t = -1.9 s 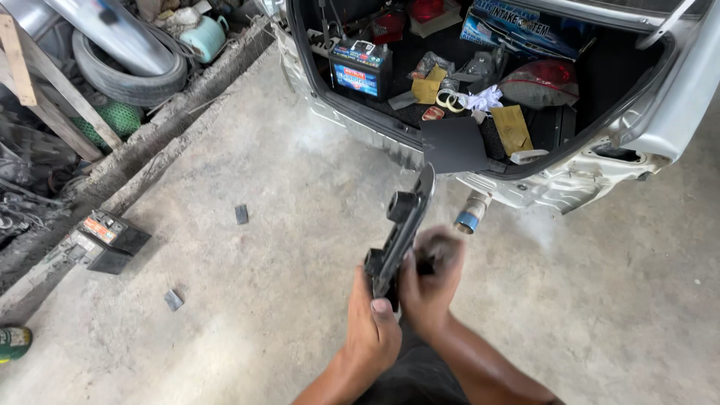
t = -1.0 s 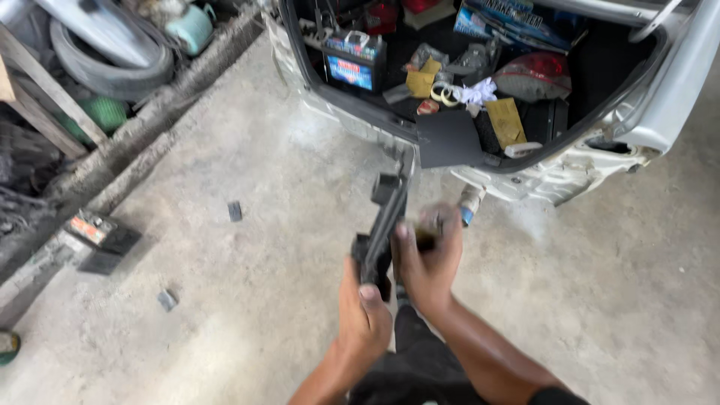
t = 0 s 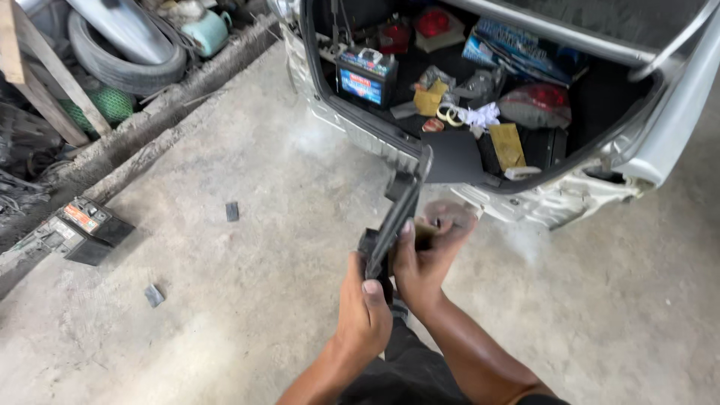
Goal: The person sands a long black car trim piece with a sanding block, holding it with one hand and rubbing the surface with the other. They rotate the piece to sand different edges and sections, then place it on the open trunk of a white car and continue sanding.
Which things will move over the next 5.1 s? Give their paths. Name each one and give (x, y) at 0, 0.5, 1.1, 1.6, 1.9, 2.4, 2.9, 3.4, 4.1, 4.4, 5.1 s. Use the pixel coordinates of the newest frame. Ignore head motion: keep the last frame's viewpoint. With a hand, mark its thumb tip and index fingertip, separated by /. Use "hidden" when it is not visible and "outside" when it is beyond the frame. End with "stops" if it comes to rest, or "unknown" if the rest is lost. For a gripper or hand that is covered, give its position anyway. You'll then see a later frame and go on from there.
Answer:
long black car trim piece: (385, 236) (385, 236) (378, 229) (379, 230) (378, 229) (383, 234) (367, 246) (369, 243) (370, 239) (385, 236) (380, 228)
folded piece of sandpaper: (423, 234) (419, 238) (412, 232) (415, 226) (421, 224) (439, 192) (417, 263) (411, 239) (413, 230) (420, 236) (398, 265)
left hand: (374, 280)/(381, 257) (373, 280)/(377, 251) (365, 272)/(374, 252) (368, 273)/(376, 253) (365, 275)/(372, 252) (365, 280)/(379, 245) (331, 257)/(378, 280) (336, 251)/(374, 285) (337, 242)/(375, 284) (349, 242)/(384, 285) (344, 242)/(358, 277)
right hand: (404, 236)/(431, 225) (400, 234)/(425, 227) (398, 229)/(425, 220) (397, 229)/(424, 219) (408, 211)/(435, 203) (419, 191)/(436, 179) (405, 267)/(420, 254) (396, 209)/(402, 193) (407, 206)/(409, 200) (410, 212)/(417, 202) (392, 244)/(403, 223)

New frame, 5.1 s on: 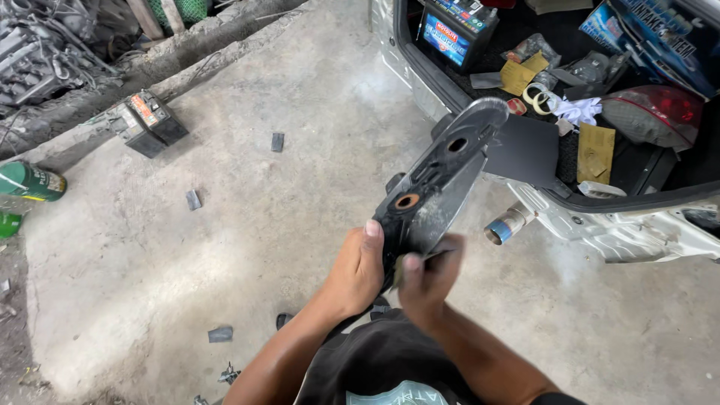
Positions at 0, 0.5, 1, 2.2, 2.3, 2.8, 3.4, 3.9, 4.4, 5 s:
long black car trim piece: (414, 216) (396, 211) (416, 209) (401, 197) (398, 203) (348, 213) (327, 214) (331, 212) (327, 208) (337, 207)
folded piece of sandpaper: (421, 263) (429, 234) (444, 229) (453, 237) (446, 234) (393, 210) (367, 223) (379, 207) (383, 194) (395, 196)
left hand: (371, 221)/(375, 258) (360, 221)/(363, 257) (373, 231)/(397, 221) (370, 229)/(399, 217) (367, 233)/(397, 210) (316, 267)/(360, 212) (280, 265)/(351, 210) (286, 259)/(359, 216) (280, 256)/(353, 234) (292, 252)/(362, 233)
right hand: (421, 240)/(441, 219) (415, 244)/(431, 232) (446, 203)/(467, 203) (480, 231)/(462, 214) (471, 244)/(453, 216) (376, 204)/(397, 218) (352, 193)/(361, 204) (363, 195)/(368, 203) (358, 204)/(363, 213) (366, 205)/(371, 212)

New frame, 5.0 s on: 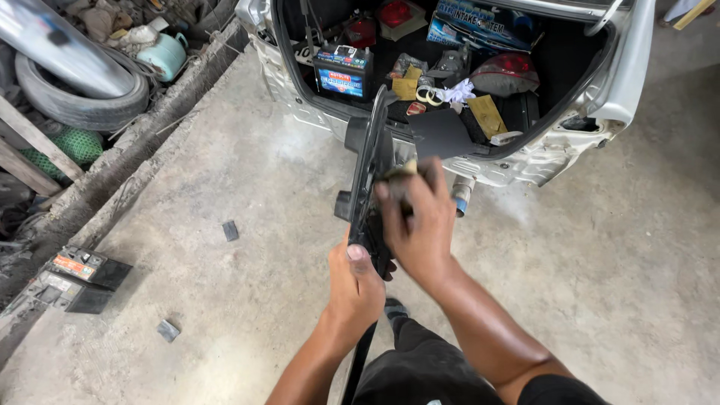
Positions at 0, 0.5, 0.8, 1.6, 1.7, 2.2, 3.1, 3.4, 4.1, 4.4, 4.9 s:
long black car trim piece: (363, 209) (370, 214) (370, 212) (384, 210) (382, 211) (389, 219) (327, 165) (325, 156) (374, 189) (409, 214) (458, 225)
folded piece of sandpaper: (399, 180) (401, 191) (402, 188) (420, 173) (406, 217) (502, 204) (483, 209) (487, 169) (484, 155) (494, 159) (509, 137)
left hand: (357, 249)/(384, 226) (366, 250)/(381, 214) (369, 252)/(381, 215) (376, 245)/(389, 208) (378, 247)/(390, 211) (356, 248)/(405, 256) (297, 161)/(341, 176) (298, 153)/(337, 171) (352, 195)/(383, 217) (397, 225)/(415, 239) (465, 236)/(451, 224)
right hand: (382, 198)/(389, 200) (384, 208)/(391, 210) (387, 205)/(393, 205) (400, 199)/(404, 200) (400, 195)/(400, 195) (479, 209)/(501, 198) (474, 201)/(468, 198) (480, 166)/(472, 162) (482, 155)/(475, 151) (490, 162)/(481, 151) (491, 163)/(497, 113)

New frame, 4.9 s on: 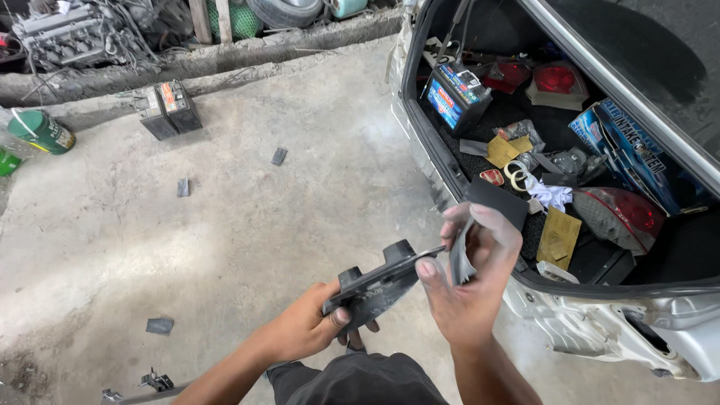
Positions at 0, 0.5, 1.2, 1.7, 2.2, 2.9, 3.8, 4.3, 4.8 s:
long black car trim piece: (369, 295) (371, 299) (324, 258) (321, 233) (337, 242) (256, 214) (304, 228) (298, 215) (314, 209)
folded piece of sandpaper: (464, 252) (477, 255) (407, 247) (392, 224) (386, 189) (331, 193) (312, 181) (312, 174) (335, 137)
left hand: (351, 308)/(375, 291) (344, 316)/(379, 308) (318, 299)/(348, 250) (306, 274)/(339, 208) (317, 274)/(348, 217) (219, 220)/(308, 196) (283, 265)/(303, 206) (291, 251)/(314, 189) (302, 242)/(341, 186)
right hand: (422, 261)/(473, 218) (451, 258)/(471, 223) (390, 233)/(402, 213) (367, 248)/(393, 213) (360, 225)/(387, 174) (319, 204)/(325, 169) (307, 186)/(330, 138) (312, 186)/(332, 139) (317, 159)/(354, 101)

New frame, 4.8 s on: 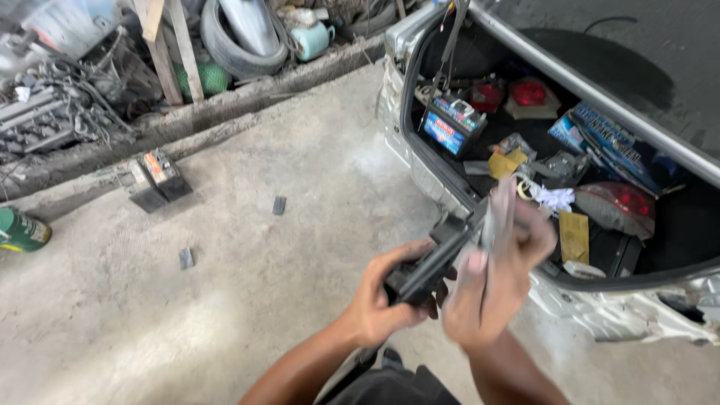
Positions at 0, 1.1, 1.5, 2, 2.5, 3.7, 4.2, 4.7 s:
long black car trim piece: (421, 276) (392, 277) (373, 271) (378, 258) (384, 263) (420, 288) (414, 259) (429, 273)
folded piece of sandpaper: (491, 225) (453, 229) (436, 204) (458, 166) (443, 173) (517, 214) (503, 210) (514, 213)
left hand: (422, 310)/(437, 248) (390, 317)/(401, 251) (370, 308)/(375, 248) (360, 277)/(399, 231) (363, 271)/(419, 231) (424, 302)/(453, 219) (401, 266)/(438, 196) (424, 284)/(455, 217)
right hand: (478, 248)/(500, 191) (456, 243)/(469, 195) (426, 241)/(441, 195) (447, 180)/(448, 140) (505, 148)/(497, 110) (512, 242)/(545, 185) (504, 227)/(509, 187) (497, 227)/(486, 201)

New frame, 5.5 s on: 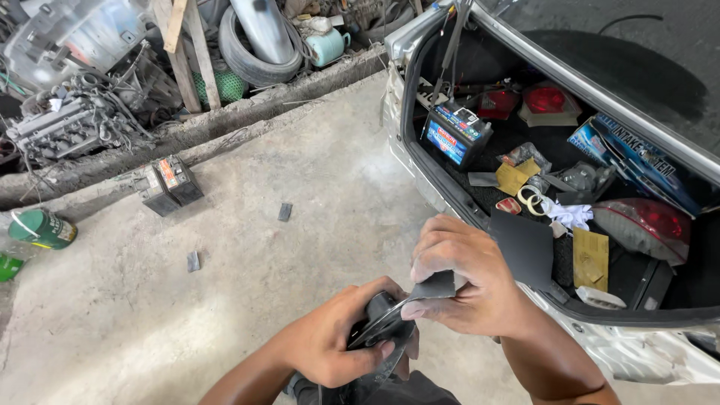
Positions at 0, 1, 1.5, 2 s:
long black car trim piece: (377, 335) (388, 323) (378, 318) (364, 321)
folded piece of sandpaper: (434, 287) (454, 265) (465, 266) (446, 287)
left hand: (386, 347)/(411, 316) (390, 339)/(417, 304) (380, 334)/(407, 305) (376, 317)/(395, 267)
right hand: (406, 312)/(426, 272) (420, 286)/(438, 257) (424, 290)/(446, 247) (459, 273)/(411, 230)

